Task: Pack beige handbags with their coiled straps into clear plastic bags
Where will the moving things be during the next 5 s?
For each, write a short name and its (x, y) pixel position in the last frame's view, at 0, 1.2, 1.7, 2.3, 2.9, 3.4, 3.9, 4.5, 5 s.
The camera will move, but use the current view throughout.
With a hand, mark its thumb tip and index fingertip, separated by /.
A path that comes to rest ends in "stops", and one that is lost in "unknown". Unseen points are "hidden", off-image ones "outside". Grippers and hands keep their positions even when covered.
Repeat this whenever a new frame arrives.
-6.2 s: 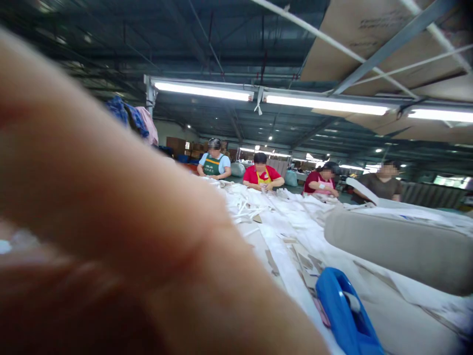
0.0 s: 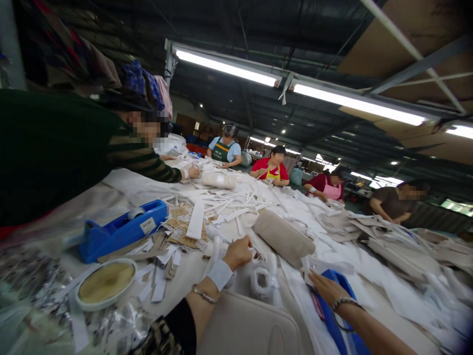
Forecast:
long white wrapping strip: (260, 254) (250, 247) (241, 286) (239, 304) (239, 309) (241, 309) (238, 332) outside outside
left hand: (247, 255)/(250, 251) (248, 226)/(251, 235) (256, 252)/(255, 260) (258, 263)/(256, 267) (254, 265)/(256, 268) (255, 273)/(259, 279) (236, 354)/(251, 343) outside/(249, 347) outside
right hand: (309, 281)/(303, 285) (248, 252)/(246, 253) (251, 307)/(238, 313) (247, 335)/(234, 338) outside outside outside outside unknown

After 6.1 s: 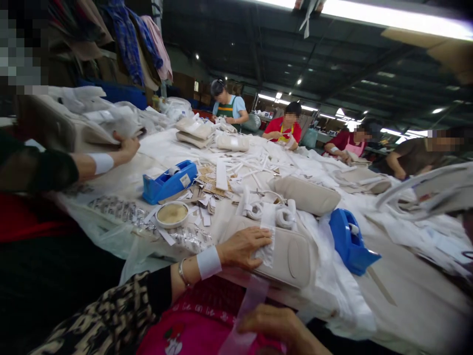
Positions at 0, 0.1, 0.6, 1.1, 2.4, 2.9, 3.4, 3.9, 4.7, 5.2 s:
long white wrapping strip: (260, 271) (261, 263) (266, 232) (269, 236) (274, 209) (272, 216) (268, 239) (266, 250) (266, 273) (270, 247)
left hand: (261, 262)/(275, 247) (260, 262)/(275, 246) (260, 262)/(276, 245) (261, 262)/(275, 243) (263, 262)/(276, 239) (263, 263)/(276, 240) (253, 245)/(270, 233) (265, 256)/(273, 254) (265, 267)/(271, 258) (262, 261)/(269, 259)
right hand: (256, 331)/(242, 331) (272, 290)/(258, 287) (282, 219)/(270, 210) (272, 217)/(267, 222) (277, 172)/(276, 176) (282, 206)/(271, 204) (278, 254)/(263, 248) (276, 282)/(265, 265) outside/(256, 336) (289, 257)/(276, 253)

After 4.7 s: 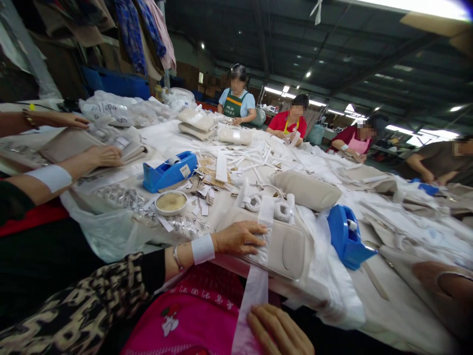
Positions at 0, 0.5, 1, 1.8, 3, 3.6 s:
long white wrapping strip: (259, 261) (264, 237) (262, 212) (266, 216) (267, 228) (267, 222)
left hand: (259, 257)/(266, 248) (256, 250)/(264, 249) (254, 243)/(266, 223) (259, 249)/(267, 237) (257, 241)/(273, 228) (262, 236)/(271, 227)
right hand: (261, 335)/(245, 317) (280, 246)/(268, 242) (268, 211)/(266, 217) (269, 215)/(266, 215) (389, 234)/(381, 237) (389, 231)/(388, 232)

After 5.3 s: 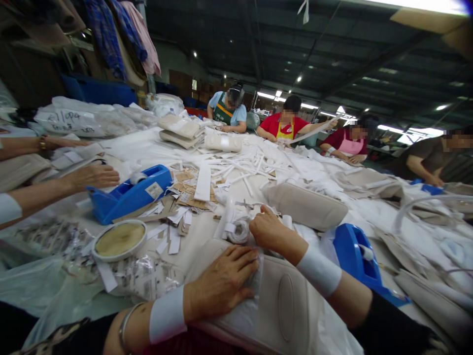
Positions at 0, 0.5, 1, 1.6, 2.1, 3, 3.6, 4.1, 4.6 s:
beige handbag with coiled straps: (248, 298) (248, 298) (248, 298) (248, 298) (248, 298) (248, 298) (248, 298) (251, 283) (242, 285)
long white wrapping strip: (251, 281) (252, 273) (253, 271) (256, 271) (254, 278) (253, 274) (252, 276) (251, 267) (240, 273)
left hand: (254, 297)/(264, 267) (247, 294)/(264, 267) (247, 283)/(265, 264) (249, 283)/(267, 264) (249, 288)/(266, 268) (249, 295)/(261, 265) (246, 293)/(261, 265) (237, 277)/(249, 252) (219, 250)/(219, 226)

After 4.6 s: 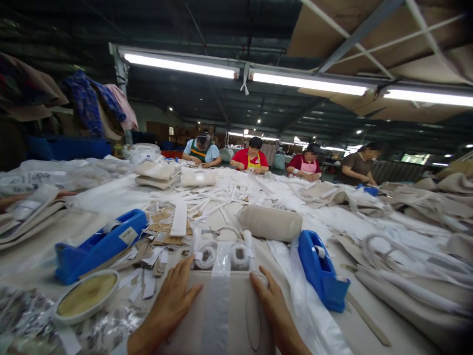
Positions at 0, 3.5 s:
beige handbag with coiled straps: (220, 311) (230, 294)
long white wrapping strip: (218, 301) (225, 250)
left hand: (196, 281)/(195, 257) (256, 272)/(255, 273)
right hand: (256, 272)/(259, 267) (288, 231)/(298, 212)

